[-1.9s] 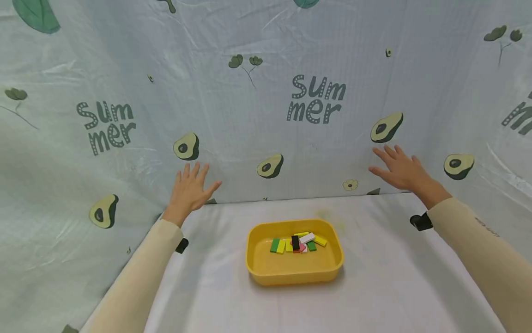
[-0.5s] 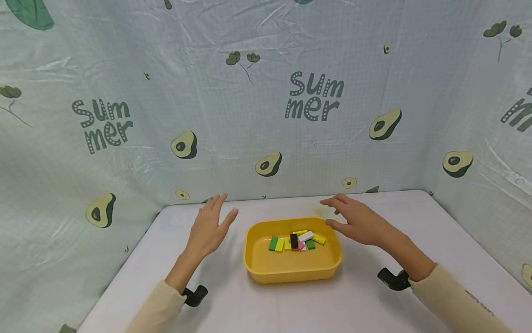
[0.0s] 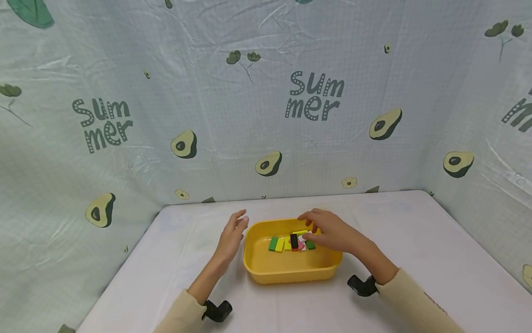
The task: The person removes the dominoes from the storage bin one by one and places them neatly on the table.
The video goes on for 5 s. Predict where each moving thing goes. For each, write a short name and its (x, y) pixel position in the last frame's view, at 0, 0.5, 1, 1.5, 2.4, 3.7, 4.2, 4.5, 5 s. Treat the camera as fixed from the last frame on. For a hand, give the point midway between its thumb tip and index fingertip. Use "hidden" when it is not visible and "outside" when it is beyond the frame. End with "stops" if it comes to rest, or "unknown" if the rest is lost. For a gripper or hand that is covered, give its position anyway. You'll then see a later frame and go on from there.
black domino: (294, 240) (294, 240) (294, 240) (294, 239) (295, 240) (304, 215) (325, 206) (343, 207) (350, 217)
left hand: (243, 214) (250, 227) stops
right hand: (297, 230) (288, 239) (288, 239) (288, 240) (289, 243) (299, 219) (321, 211) (339, 210) (345, 218)

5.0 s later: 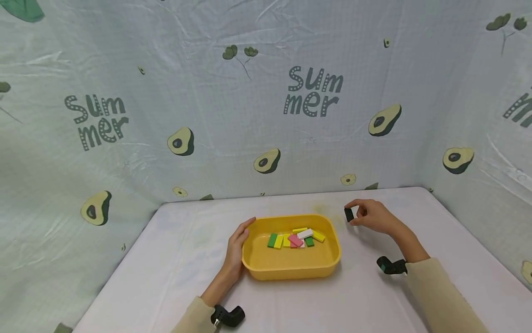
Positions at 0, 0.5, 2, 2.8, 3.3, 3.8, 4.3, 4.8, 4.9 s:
right hand: (344, 216) (343, 224) (344, 222) (342, 210) (310, 212) (290, 229) (293, 240) stops

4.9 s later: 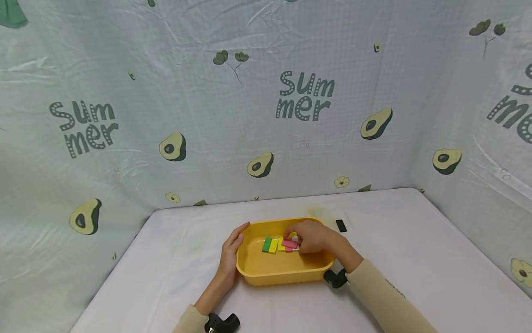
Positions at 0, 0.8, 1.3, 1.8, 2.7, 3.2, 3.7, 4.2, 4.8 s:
pink domino: (290, 243) (292, 245) (291, 244) (303, 225) (354, 221) stops
right hand: (289, 246) (287, 245) (286, 245) (298, 228) (349, 223) (347, 223) (346, 219) (304, 217) (269, 242)

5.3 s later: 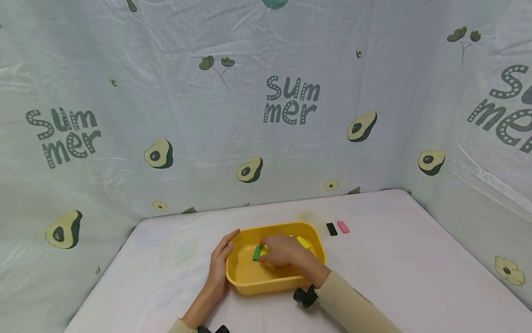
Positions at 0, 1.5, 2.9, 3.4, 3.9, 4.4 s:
green domino: (257, 253) (259, 251) (331, 210) (348, 210) (352, 217) (352, 220)
right hand: (256, 254) (256, 254) (328, 212) (344, 212) (349, 217) (350, 222)

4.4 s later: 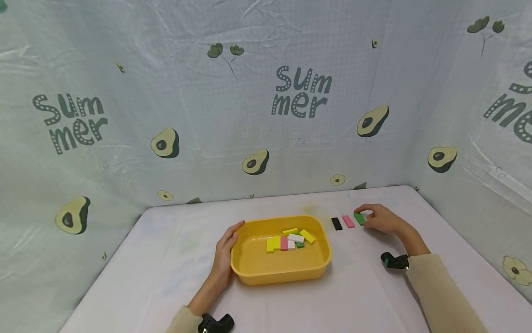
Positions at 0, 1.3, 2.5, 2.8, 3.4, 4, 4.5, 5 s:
right hand: (357, 219) (355, 219) (350, 212) (337, 206) (291, 214) (261, 236) (262, 243) (266, 247)

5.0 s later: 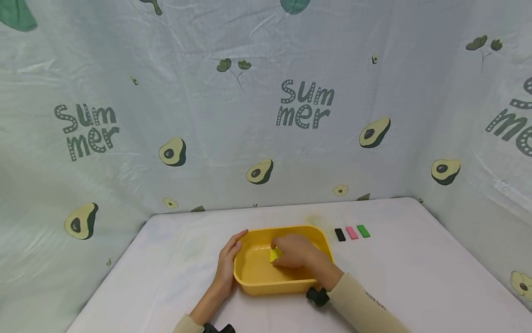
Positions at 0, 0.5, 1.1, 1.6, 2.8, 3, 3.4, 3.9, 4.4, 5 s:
yellow domino: (274, 254) (271, 251) (272, 246) (282, 235) (353, 222) (364, 222) (372, 226) stops
right hand: (269, 256) (266, 253) (268, 249) (278, 238) (347, 225) (358, 224) (368, 227) stops

